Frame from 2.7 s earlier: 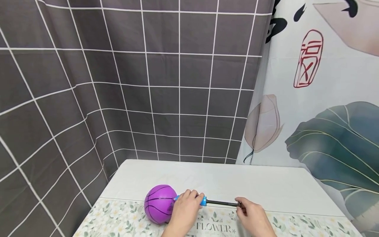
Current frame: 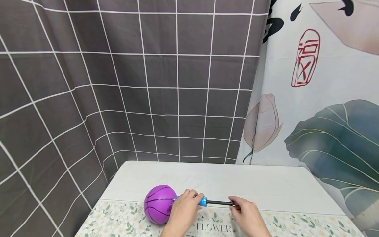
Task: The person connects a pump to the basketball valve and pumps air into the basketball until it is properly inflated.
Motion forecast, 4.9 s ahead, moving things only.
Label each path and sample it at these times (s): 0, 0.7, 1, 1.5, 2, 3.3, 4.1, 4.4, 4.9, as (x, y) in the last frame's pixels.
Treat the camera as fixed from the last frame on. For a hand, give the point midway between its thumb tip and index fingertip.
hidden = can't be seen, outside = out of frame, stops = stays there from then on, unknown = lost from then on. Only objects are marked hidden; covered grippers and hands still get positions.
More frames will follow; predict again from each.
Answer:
right hand: (232, 204) (230, 202) (219, 202) (225, 205) (238, 205) (234, 206) (225, 204) (218, 205) (233, 204)

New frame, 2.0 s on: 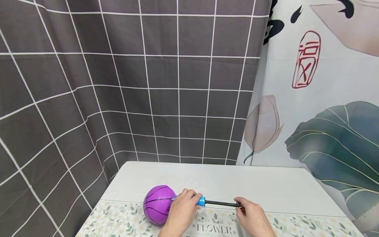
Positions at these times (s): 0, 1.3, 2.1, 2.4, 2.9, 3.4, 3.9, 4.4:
left hand: (204, 203) (204, 204) (207, 204) (211, 206) (205, 203) (204, 203) (209, 206) (207, 205)
right hand: (239, 206) (235, 207) (226, 205) (218, 206) (233, 206) (238, 205) (221, 206) (229, 206)

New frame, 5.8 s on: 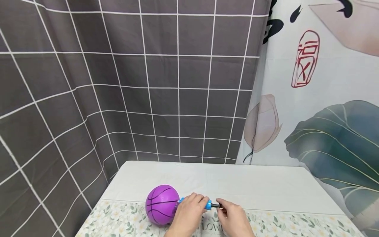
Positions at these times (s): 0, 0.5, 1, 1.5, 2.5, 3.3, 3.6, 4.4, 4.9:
right hand: (220, 206) (239, 206) (234, 203) (221, 205) (237, 205) (225, 206) (238, 205) (222, 206) (235, 206)

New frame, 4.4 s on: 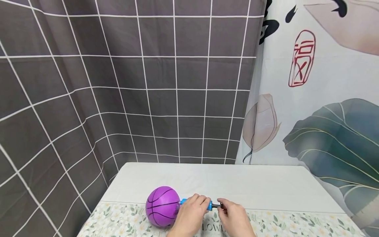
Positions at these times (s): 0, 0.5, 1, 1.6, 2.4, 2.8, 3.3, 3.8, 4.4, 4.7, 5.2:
left hand: (211, 207) (203, 203) (205, 203) (210, 208) (206, 204) (211, 206) (203, 204) (206, 203) (208, 207) (204, 204) (208, 205)
right hand: (221, 206) (234, 205) (235, 205) (222, 207) (235, 206) (222, 205) (235, 206) (233, 204) (226, 209) (239, 207) (233, 204)

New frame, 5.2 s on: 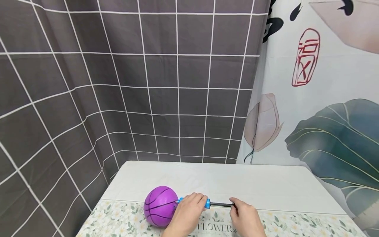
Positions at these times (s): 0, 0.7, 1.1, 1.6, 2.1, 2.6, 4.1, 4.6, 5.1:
right hand: (234, 205) (226, 208) (240, 209) (233, 204) (220, 204) (238, 206) (240, 209) (233, 206) (220, 209)

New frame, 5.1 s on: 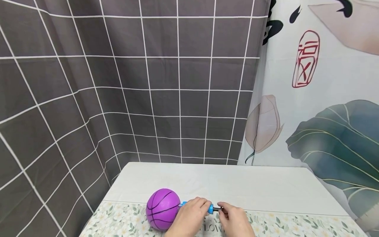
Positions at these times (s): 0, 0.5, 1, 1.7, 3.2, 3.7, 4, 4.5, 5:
blue hand pump with black plunger: (201, 207) (204, 205) (205, 205) (202, 207) (206, 207) (206, 207) (207, 208) stops
left hand: (211, 210) (206, 206) (209, 207) (213, 211) (185, 205) stops
right hand: (221, 210) (241, 208) (237, 207) (221, 209) (228, 206) (218, 207) (214, 211) (201, 207) (205, 209)

